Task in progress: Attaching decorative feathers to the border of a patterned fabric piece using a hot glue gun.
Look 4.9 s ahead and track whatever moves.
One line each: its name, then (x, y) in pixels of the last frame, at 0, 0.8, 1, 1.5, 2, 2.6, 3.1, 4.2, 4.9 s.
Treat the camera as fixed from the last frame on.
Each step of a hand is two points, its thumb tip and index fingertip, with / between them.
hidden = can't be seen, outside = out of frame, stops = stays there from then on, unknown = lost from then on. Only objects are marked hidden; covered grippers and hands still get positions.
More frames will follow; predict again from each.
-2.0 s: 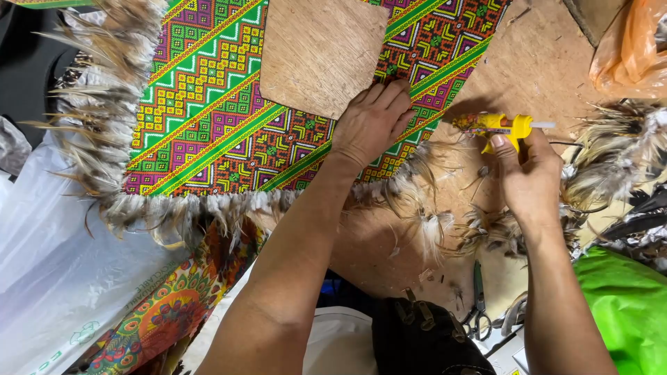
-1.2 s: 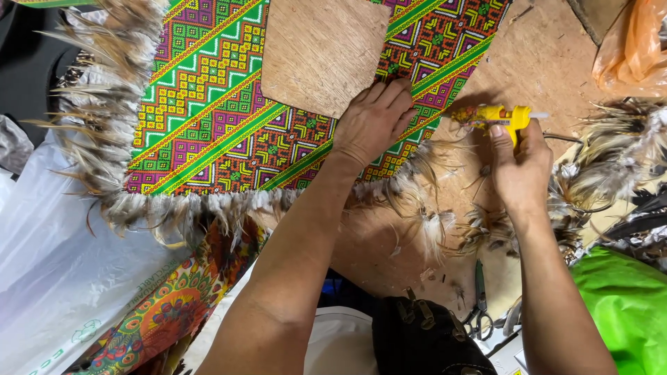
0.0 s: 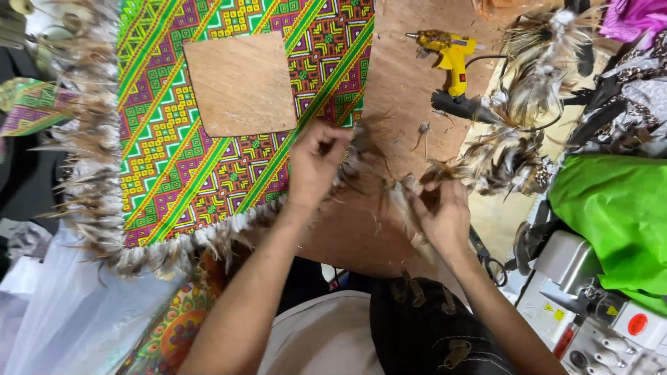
white and brown feather tuft: (406, 200) (415, 201) (422, 197) (434, 177) (401, 153) (362, 115) (360, 119) (365, 122) (365, 122)
left hand: (348, 135)/(347, 136) (407, 188)/(408, 176) (426, 183)/(427, 173) (405, 156)/(403, 153) (402, 142)/(400, 139) (328, 94)/(333, 100) (348, 106)/(339, 109) (320, 107)/(321, 100) (404, 165)/(410, 156)
right hand: (409, 198)/(429, 193) (416, 193)/(418, 186) (425, 190)/(426, 182) (443, 177)/(442, 171) (408, 151)/(406, 149) (367, 106)/(363, 109) (364, 117)/(363, 115) (455, 115)/(446, 116) (413, 180)/(418, 173)

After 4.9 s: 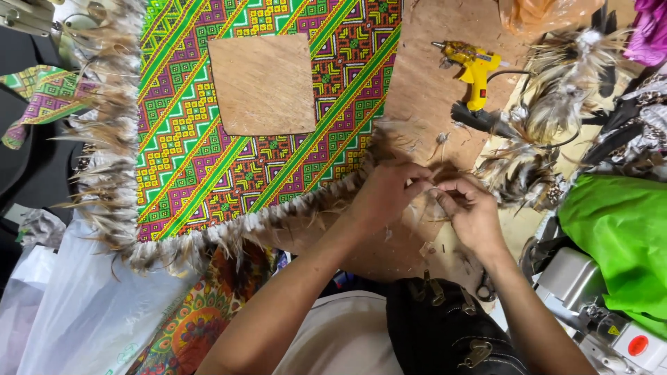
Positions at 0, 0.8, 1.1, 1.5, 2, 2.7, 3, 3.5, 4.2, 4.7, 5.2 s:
white and brown feather tuft: (434, 195) (430, 199) (430, 201) (422, 179) (417, 171) (389, 128) (391, 128) (387, 127) (389, 120) stops
left hand: (425, 180)/(432, 172) (429, 190)/(433, 185) (423, 191)/(428, 187) (416, 166)/(416, 159) (414, 160)/(413, 154) (361, 108)/(356, 106) (365, 108)/(361, 107) (363, 108)/(362, 106) (363, 106)/(363, 105) (360, 105)/(361, 105) (357, 107)/(360, 108)
right hand: (430, 194)/(435, 187) (429, 202)/(434, 175) (429, 201)/(438, 175) (421, 175)/(421, 176) (413, 169)/(409, 166) (389, 119)/(387, 117) (390, 120)/(390, 117) (381, 118)/(383, 117) (386, 110)/(384, 111) (384, 115)/(386, 115) (428, 157)/(423, 147)

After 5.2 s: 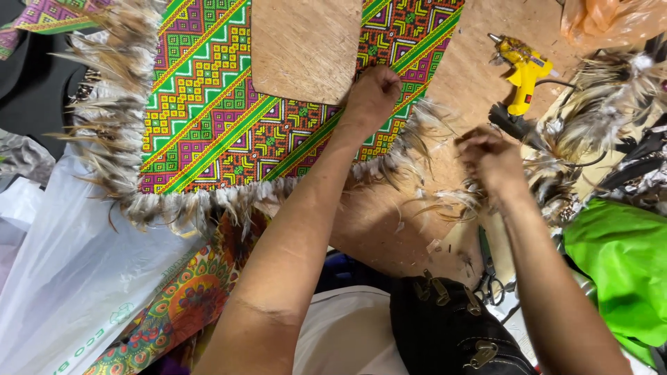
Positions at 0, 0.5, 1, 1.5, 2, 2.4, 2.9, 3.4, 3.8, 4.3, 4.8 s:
white and brown feather tuft: hidden hidden hidden hidden (468, 179) (460, 183) (465, 194) (458, 168) (461, 128) (428, 106) (425, 107)
left hand: (396, 87)/(399, 89) (414, 115)/(424, 111) (453, 183)/(452, 171) (446, 181)/(447, 171) (466, 170)/(466, 161) (464, 176)/(464, 162) (463, 189)/(464, 185) (462, 158)/(457, 147) (461, 116)/(457, 106) (406, 90)/(399, 91) (401, 86)/(399, 88)
right hand: (464, 153)/(460, 141) (452, 147)/(454, 151) (479, 175)/(476, 172) (482, 137)/(481, 138) (476, 165)/(480, 158) (466, 175)/(476, 159) (471, 189)/(478, 165) (461, 164)/(455, 160) (466, 117)/(461, 119) (431, 98)/(427, 96) (425, 97)/(421, 97)

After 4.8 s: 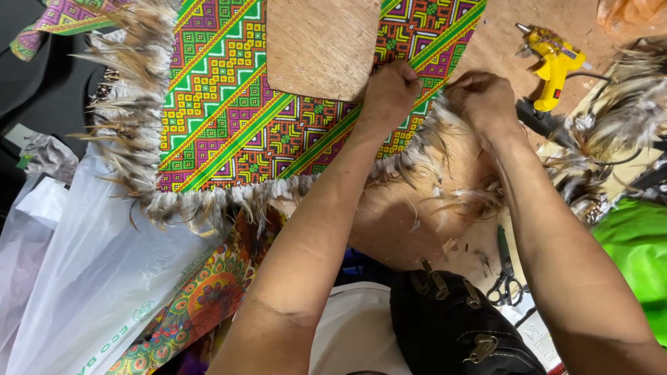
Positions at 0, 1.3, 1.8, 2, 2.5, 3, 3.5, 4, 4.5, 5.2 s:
yellow hot glue gun: (557, 61) (557, 61) (557, 61) (557, 61) (557, 61) (557, 61) (557, 61) (580, 54) (527, 61) (515, 47)
left hand: (419, 81)/(417, 83) (417, 111)/(429, 73) (417, 111)/(431, 73) (398, 111)/(432, 76) (416, 112)/(431, 74) (416, 111)/(431, 74) (399, 111)/(431, 75) stops
right hand: (444, 93)/(441, 93) (487, 101)/(488, 93) (456, 87)/(451, 81) (470, 77)/(464, 71) (449, 91)/(451, 90) (448, 88)/(451, 88) (507, 72)/(498, 80) (551, 87)/(568, 60) (517, 81)/(523, 53) (509, 60)/(523, 50)

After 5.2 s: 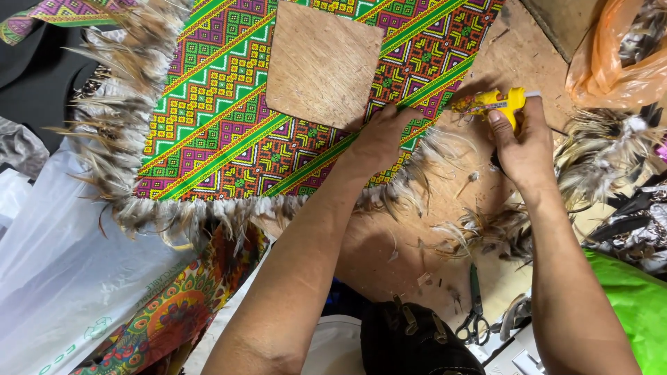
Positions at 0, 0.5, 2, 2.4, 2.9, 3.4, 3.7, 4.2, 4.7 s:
yellow hot glue gun: (499, 103) (491, 117) (534, 91) (515, 95) (507, 99) (546, 120) stops
left hand: (389, 150)/(422, 116) (393, 152)/(422, 117) (395, 152)/(421, 115) (398, 151)/(421, 115) (388, 151)/(420, 114) (396, 143)/(423, 119) (418, 159)/(425, 156) (450, 235)/(453, 229) (515, 253)/(503, 241)
right hand: (493, 113)/(506, 107) (485, 126)/(496, 116) (526, 99)/(538, 98) (508, 105)/(518, 88) (503, 109)/(511, 98) (570, 157)/(565, 160) (494, 253)/(498, 250) (496, 239)/(497, 237) (498, 263)/(501, 260)

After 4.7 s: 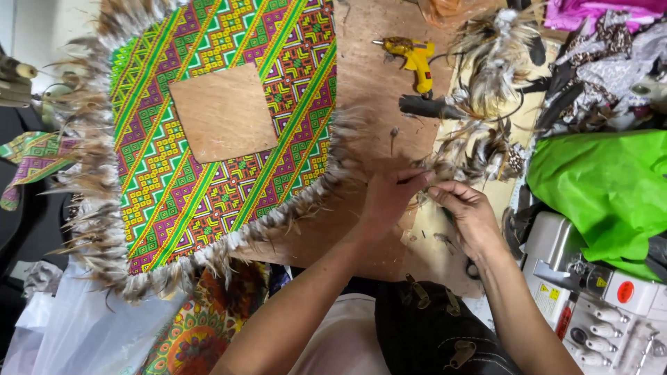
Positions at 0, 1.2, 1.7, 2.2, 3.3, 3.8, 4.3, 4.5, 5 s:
black scissors: (470, 260) (458, 250) (461, 250) (456, 249) hidden (461, 272) stops
small brown feather tuft: (425, 183) (429, 188) (434, 189) (428, 188) (431, 216) (429, 201) (430, 214) (432, 197) (424, 206)
left hand: (430, 174)/(426, 170) (427, 195)/(432, 190) (430, 197)/(436, 201) (427, 195)/(431, 197) (433, 213)/(432, 206) (422, 205)/(422, 199) (423, 204)/(425, 199) (416, 199)/(417, 195) (425, 196)/(424, 190)
right hand: (426, 189)/(428, 185) (469, 290)/(456, 277) (470, 293)/(462, 279) (473, 291)/(460, 276) (436, 210)/(434, 204) (442, 214)/(441, 192) (431, 207)/(431, 202) (460, 194)/(459, 187) (434, 193)/(438, 181)

